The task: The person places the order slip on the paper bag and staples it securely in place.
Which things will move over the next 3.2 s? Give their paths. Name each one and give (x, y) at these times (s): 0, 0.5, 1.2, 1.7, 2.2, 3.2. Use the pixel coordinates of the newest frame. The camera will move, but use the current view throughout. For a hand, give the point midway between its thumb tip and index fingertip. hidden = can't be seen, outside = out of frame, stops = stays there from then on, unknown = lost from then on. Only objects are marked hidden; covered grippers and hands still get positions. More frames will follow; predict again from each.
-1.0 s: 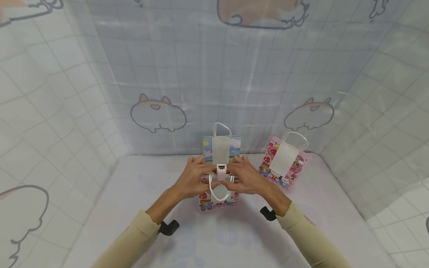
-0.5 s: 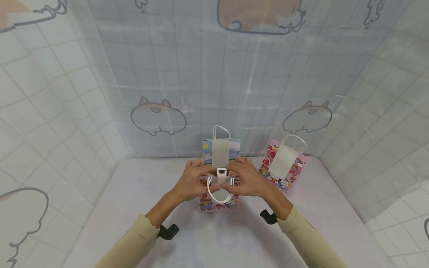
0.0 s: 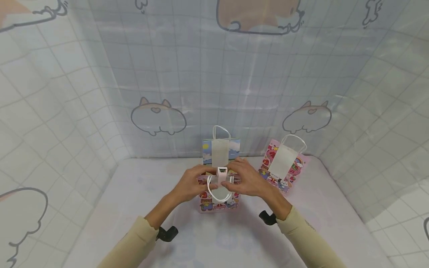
pink cartoon paper bag with order slip: (220, 194) (219, 193) (212, 190) (202, 186) (188, 180) (173, 161)
small pink stapler: (222, 175) (224, 172) (239, 163) (246, 174) (246, 197) (243, 206)
left hand: (211, 180) (206, 180) (197, 176) (185, 174) (172, 167) (155, 151)
right hand: (215, 179) (217, 176) (233, 169) (240, 181) (242, 202) (241, 206)

